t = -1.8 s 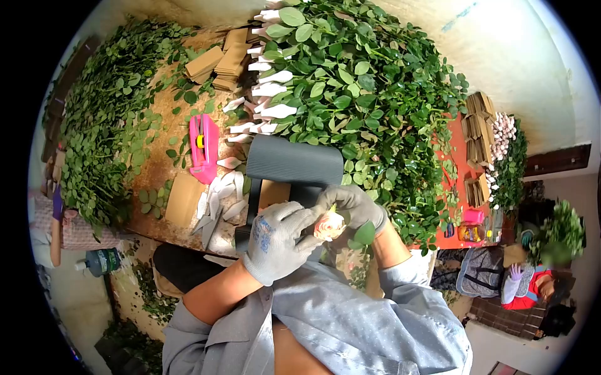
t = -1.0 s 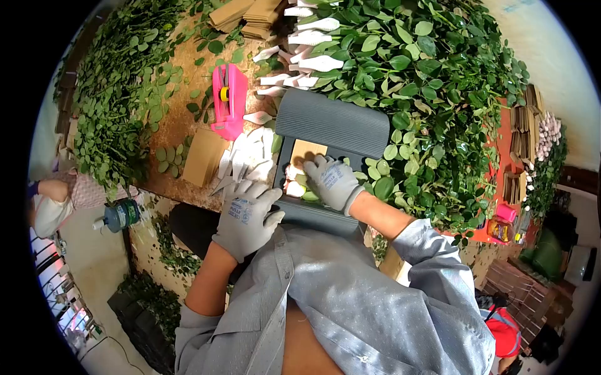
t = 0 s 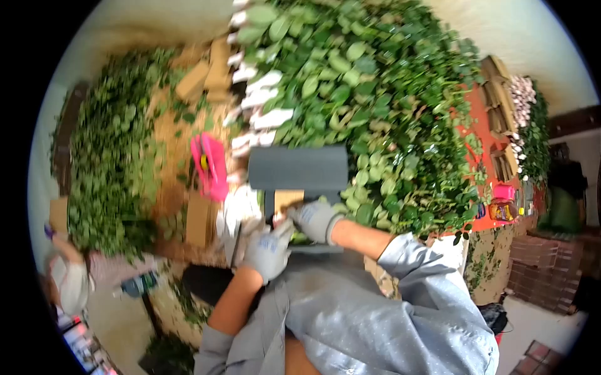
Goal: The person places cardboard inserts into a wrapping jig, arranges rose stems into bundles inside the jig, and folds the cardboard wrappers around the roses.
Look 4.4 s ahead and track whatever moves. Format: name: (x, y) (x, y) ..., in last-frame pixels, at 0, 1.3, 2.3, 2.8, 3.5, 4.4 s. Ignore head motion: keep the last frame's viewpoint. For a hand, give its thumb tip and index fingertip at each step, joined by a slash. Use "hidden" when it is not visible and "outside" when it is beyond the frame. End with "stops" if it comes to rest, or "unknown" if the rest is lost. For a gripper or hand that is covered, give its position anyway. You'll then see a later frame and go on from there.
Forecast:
leafy rose stem: hidden hidden (452, 29) (333, 168) (464, 227) hidden
right hand: (300, 222)/(289, 211) (329, 43)/(323, 20) (477, 51)/(470, 42) (326, 176)/(330, 173) (460, 250)/(471, 241) (354, 129)/(347, 113)

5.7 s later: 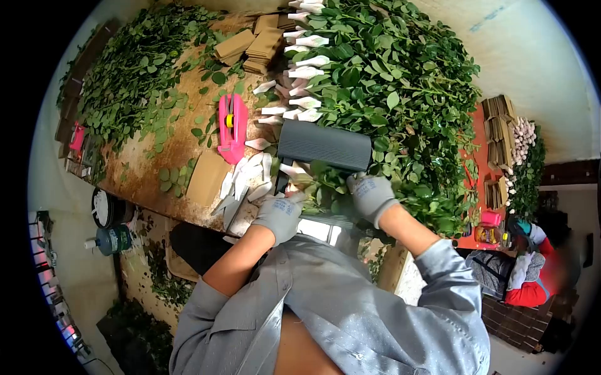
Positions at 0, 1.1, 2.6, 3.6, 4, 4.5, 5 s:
pale pink rose with leafy stem: (352, 185) (333, 204) (340, 202) (334, 200) stops
pale pink rose with leafy stem: hidden hidden hidden (413, 79) (374, 157) (395, 110) (384, 107)
white mesh bud sleeve: (294, 172) (295, 184) hidden hidden hidden hidden hidden
left hand: (291, 220)/(299, 206) (296, 190)/(297, 176) (294, 224)/(300, 197) (290, 222)/(304, 197) (289, 221)/(304, 197) (291, 223)/(305, 197) (296, 223)/(305, 194)
right hand: (357, 190)/(354, 184) (317, 184)/(311, 176) (310, 190)/(310, 176) (414, 87)/(411, 76) (394, 166)/(396, 152) (396, 98)/(394, 88) (373, 25)/(376, 18)

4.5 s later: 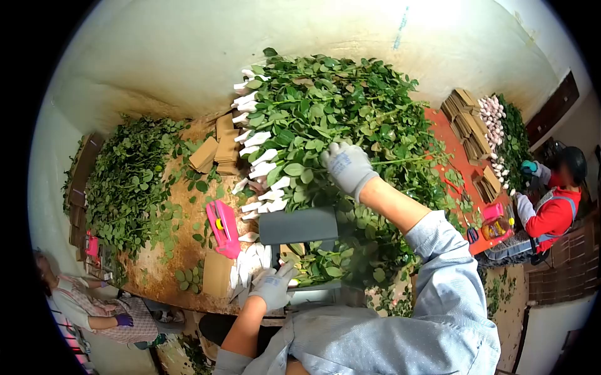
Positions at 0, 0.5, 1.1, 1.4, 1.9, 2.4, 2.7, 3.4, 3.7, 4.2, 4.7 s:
pale pink rose with leafy stem: hidden (312, 96) (329, 168) (353, 250) (331, 253) (322, 252) stops
white mesh bud sleeve: hidden hidden (235, 238) (254, 245) (275, 252) (283, 249) (282, 251) (279, 251) hidden hidden hidden
left hand: (290, 296)/(295, 272) (294, 295)/(294, 269) (285, 295)/(294, 272) (288, 295)/(288, 279) (289, 292)/(294, 271) (291, 293)/(295, 271) (292, 292)/(294, 268) (264, 251)/(263, 250) (255, 259)/(253, 250) (284, 277)/(290, 266) (287, 277)/(292, 262)
right hand: (333, 165)/(330, 157) (299, 102)/(300, 93) (296, 197)/(294, 189) (327, 256)/(326, 249) (320, 260)/(318, 249) (299, 255)/(295, 242) (299, 253)/(294, 245) (299, 247)/(293, 239) (298, 249)/(292, 241) (300, 254)/(294, 246) (294, 252)/(291, 244)

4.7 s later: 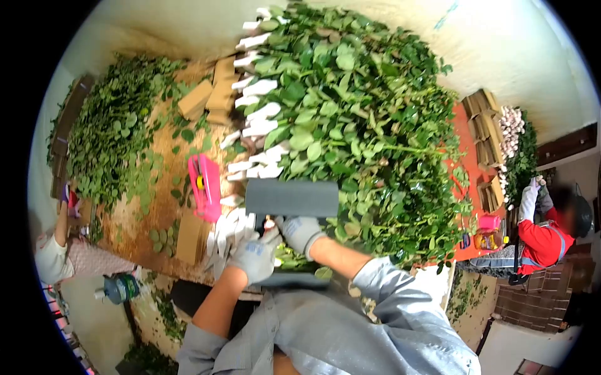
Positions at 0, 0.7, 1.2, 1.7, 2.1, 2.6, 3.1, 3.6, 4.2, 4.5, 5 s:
pale pink rose with leafy stem: hidden (330, 87) (445, 33) (359, 85) (373, 49) (361, 129) (338, 222) (323, 224) (319, 225) stops
white mesh bud sleeve: hidden hidden outside (282, 104) (324, 21) (199, 181) (268, 225) (269, 219) (268, 219) (267, 220) (246, 217)
left hand: (270, 257)/(278, 239) (273, 259)/(279, 239) (270, 257)/(277, 240) (271, 257)/(277, 239) (269, 259)/(277, 237) (272, 256)/(278, 237) (271, 256)/(275, 237) (271, 254)/(275, 239) (264, 220)/(259, 216) (256, 219)/(254, 218) (258, 232)/(253, 224)
right hand: (282, 227)/(279, 217) (313, 87)/(308, 77) (449, 15)/(456, 5) (343, 82)/(329, 74) (377, 41)/(369, 29) (319, 162)/(308, 143) (322, 236)/(322, 227) (285, 226)/(285, 218) (285, 225)/(285, 215) (289, 225)/(283, 214) (291, 227)/(279, 213)

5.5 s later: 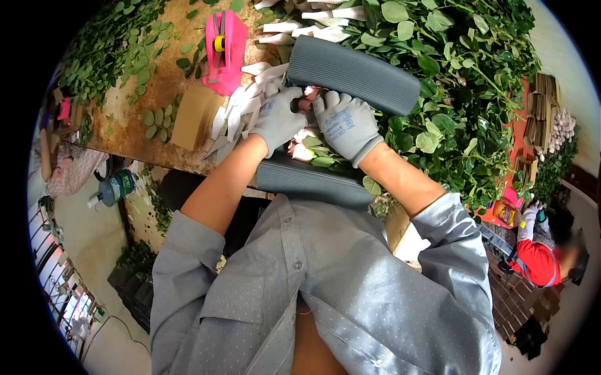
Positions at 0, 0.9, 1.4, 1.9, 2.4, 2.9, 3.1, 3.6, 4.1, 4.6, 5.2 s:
pale pink rose with leafy stem: (355, 120) (356, 121) (358, 123) (368, 123) stops
left hand: (300, 114)/(301, 103) (309, 123)/(306, 105) (289, 122)/(281, 98) (303, 184)/(306, 156) (295, 173)/(303, 164) (296, 176)/(297, 167) (295, 176)/(297, 168) (291, 172)/(297, 163) (293, 171)/(299, 162) (291, 172)/(297, 163) (296, 173)/(298, 165)
right hand: (324, 111)/(325, 102) (328, 117)/(326, 101) (333, 121)/(329, 101) (317, 146)/(316, 124) (312, 141)/(311, 124) (303, 140)/(310, 128) (303, 139)/(310, 126) (311, 142)/(312, 130) (307, 146)/(308, 127) (305, 139)/(306, 121) (309, 139)/(308, 125)

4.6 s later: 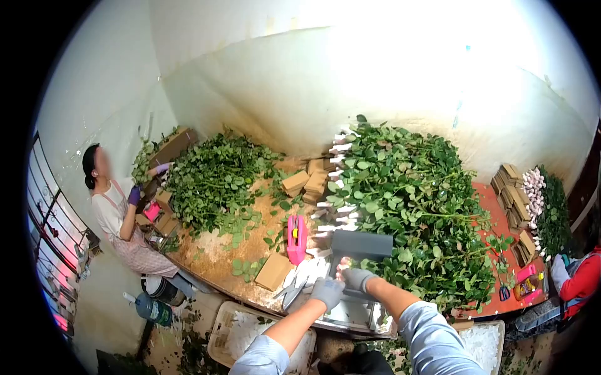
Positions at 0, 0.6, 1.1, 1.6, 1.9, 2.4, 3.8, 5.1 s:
bunch of white mesh sleeves: (308, 275) (308, 275) (308, 275) (314, 273) (315, 274) (305, 273) (313, 275) (295, 277)
left hand: (335, 292)/(338, 289) (338, 293)/(339, 290) (305, 278)/(300, 265) (317, 275)/(322, 260) (314, 266)/(319, 262) (253, 321)/(256, 313) (312, 284)/(317, 283) (300, 278)/(295, 274)

